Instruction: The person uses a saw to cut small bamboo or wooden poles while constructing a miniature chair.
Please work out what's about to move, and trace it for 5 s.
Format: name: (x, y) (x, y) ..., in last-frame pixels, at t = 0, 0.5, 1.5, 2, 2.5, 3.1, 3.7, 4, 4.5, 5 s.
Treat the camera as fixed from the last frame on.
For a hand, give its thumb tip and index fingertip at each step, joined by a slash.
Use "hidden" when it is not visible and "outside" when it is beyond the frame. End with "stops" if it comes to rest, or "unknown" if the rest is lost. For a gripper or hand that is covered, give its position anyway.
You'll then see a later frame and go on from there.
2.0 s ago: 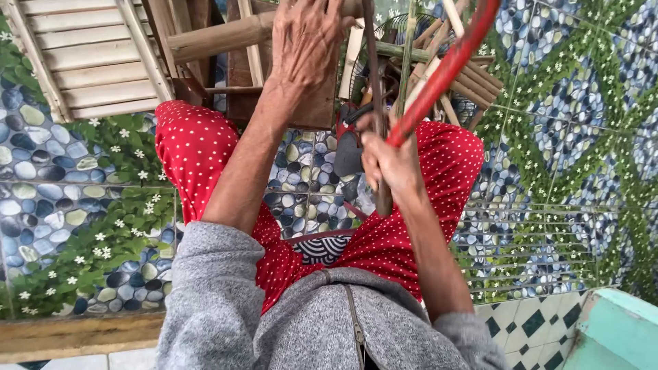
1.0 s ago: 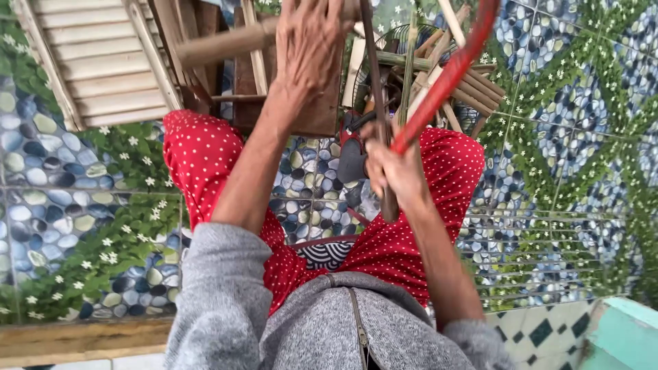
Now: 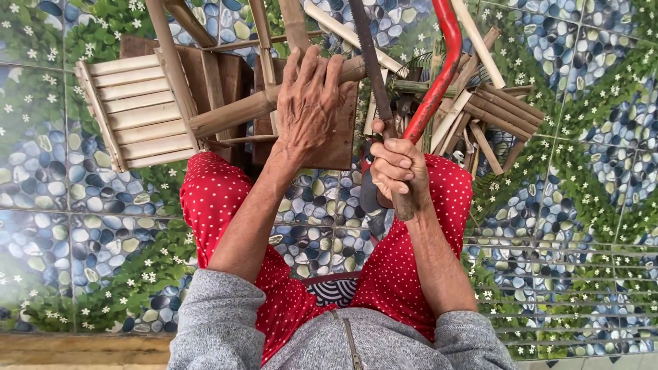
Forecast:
red bow saw: (450, 57) (462, 48) (492, 70) (485, 68) (470, 67) (453, 67) (440, 66) (436, 65) (429, 65) (421, 63)
miniature bamboo chair frame: (257, 57) (255, 54) (277, 33) (299, 31) (283, 31) (271, 41) (270, 38) (266, 39) (262, 42) (259, 45)
left hand: (351, 81)/(337, 60) (353, 81)/(338, 63) (363, 83)/(353, 57) (369, 80)/(367, 58) (364, 82)/(361, 57) (361, 86)/(358, 63) stops
right hand: (387, 147)/(382, 130) (393, 144)/(389, 126) (416, 101)/(413, 85) (401, 101)/(414, 114) (390, 106)/(404, 119) (383, 109)/(397, 118) (379, 112)/(378, 105) (379, 114)/(393, 120) (377, 115)/(391, 122) (373, 116)/(389, 122)

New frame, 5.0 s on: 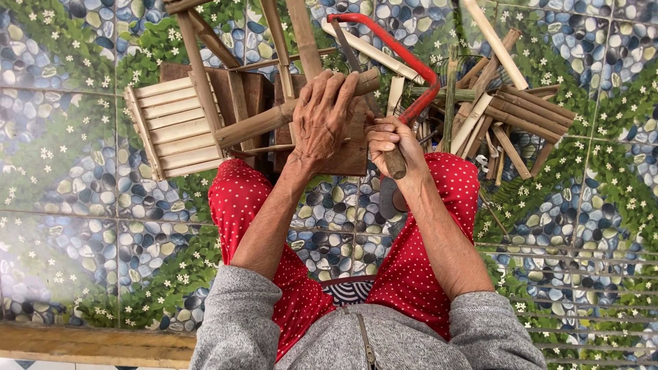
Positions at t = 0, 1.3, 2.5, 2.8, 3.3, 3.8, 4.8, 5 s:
red bow saw: (419, 68) (446, 75) (445, 83) (451, 86) (444, 89) (448, 85) (445, 77) (446, 75)
miniature bamboo chair frame: (267, 62) (278, 73) (279, 80) (279, 80) (277, 86) (275, 81) (273, 77) (270, 78)
left hand: (358, 95)/(354, 75) (345, 121)/(324, 82) (336, 111)/(340, 77) (349, 116)/(338, 77) (348, 114)/(337, 82) (351, 113)/(336, 81) (353, 117)/(335, 79) (349, 119)/(332, 79)
right hand: (377, 120)/(392, 125) (378, 117)/(392, 125) (375, 118)/(380, 118) (377, 118)/(386, 120) (376, 118)/(376, 115) (377, 118)/(382, 118) (378, 121)/(376, 113) (382, 124)/(381, 118)

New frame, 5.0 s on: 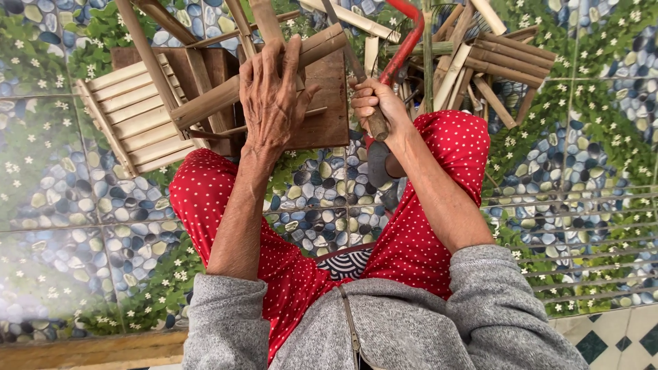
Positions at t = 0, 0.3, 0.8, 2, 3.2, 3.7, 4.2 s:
red bow saw: (415, 16) (410, 27) (389, 46) (396, 46) stops
miniature bamboo chair frame: (226, 46) (221, 49) (226, 54) (222, 73) (214, 63) stops
left hand: (321, 83)/(294, 38) (317, 82)/(292, 40) (317, 86)/(294, 43) (303, 84)/(290, 41) (270, 72)/(278, 46) (270, 79)/(279, 43) (268, 82)/(275, 41)
right hand: (357, 87)/(356, 81) (370, 87)/(362, 79) (372, 96)/(375, 104) (295, 115)/(299, 90) (309, 108)/(324, 108) (300, 90)/(318, 93) (304, 81)/(303, 71)

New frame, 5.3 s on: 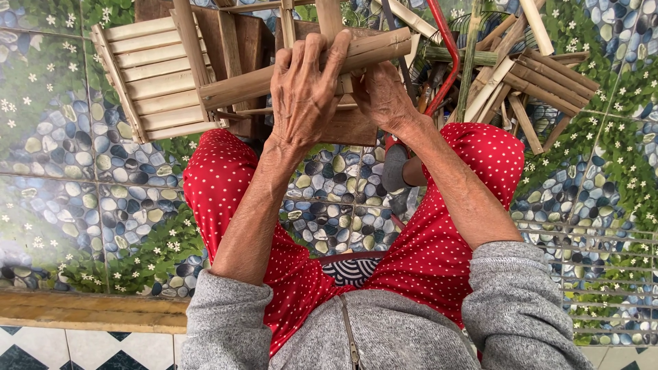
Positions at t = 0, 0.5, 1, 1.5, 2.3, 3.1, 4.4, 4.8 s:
miniature bamboo chair frame: (269, 39) (271, 39) (270, 33) (271, 29) (274, 34) (280, 30) (285, 36) (286, 27)
left hand: (318, 71)/(343, 30) (320, 70)/(343, 32) (314, 84)/(342, 33) (363, 91)/(348, 35) (358, 81)/(351, 34) (359, 71)/(362, 34) (375, 57)/(376, 30) (385, 61)/(379, 38)
right hand: (353, 75)/(357, 74) (354, 87)/(350, 83) (346, 86)/(343, 64) (332, 94)/(341, 61) (363, 90)/(354, 79) (361, 78)/(360, 80) (374, 71)/(367, 65) (371, 70)/(367, 68)

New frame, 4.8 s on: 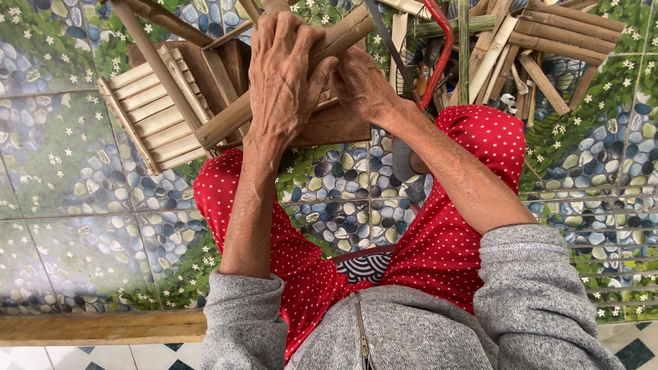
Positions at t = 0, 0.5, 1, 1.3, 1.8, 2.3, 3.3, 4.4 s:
red bow saw: (447, 29) (447, 29) (447, 29) (447, 29) (447, 29) (447, 35) outside outside
miniature bamboo chair frame: (226, 49) (225, 48) (224, 45) (223, 43) (223, 14) outside (219, 13) (222, 32)
left hand: (334, 59)/(319, 38) (334, 58)/(319, 35) (335, 60)/(315, 39) (340, 56)/(318, 30) (337, 52)/(319, 24) (342, 57)/(329, 33) (337, 59)/(321, 37) (335, 66)/(317, 46)
right hand: (336, 66)/(330, 66) (330, 66)/(323, 65) (330, 68)/(323, 62) (323, 64)/(315, 56) (478, 32)/(482, 11) (419, 112)/(425, 111) (422, 67)/(422, 60) (450, 76)/(479, 42)

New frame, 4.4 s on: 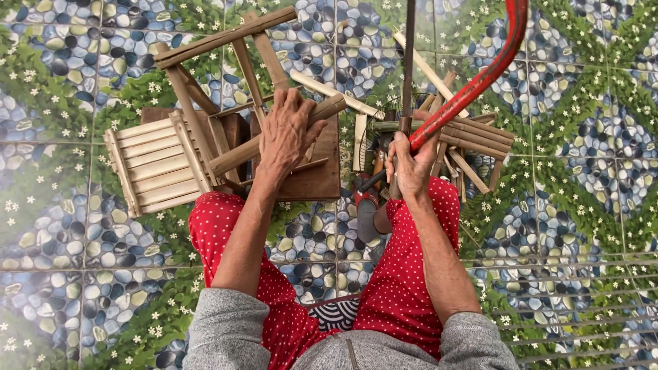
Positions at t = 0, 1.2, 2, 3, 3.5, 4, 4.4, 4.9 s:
red bow saw: (504, 57) (435, 67) (430, 84) (419, 84) (407, 72) (414, 68) (411, 70) (415, 75)
miniature bamboo chair frame: (247, 92) (241, 94) (246, 109) (242, 106) (237, 91) (245, 90) (237, 89) (241, 103)
right hand: (400, 133)/(416, 115) (366, 163)/(366, 148) (372, 193)/(374, 170) (369, 198)/(370, 177) (367, 200)/(370, 179) (370, 199)/(368, 186) (371, 197)/(373, 177) (368, 199)/(368, 178)

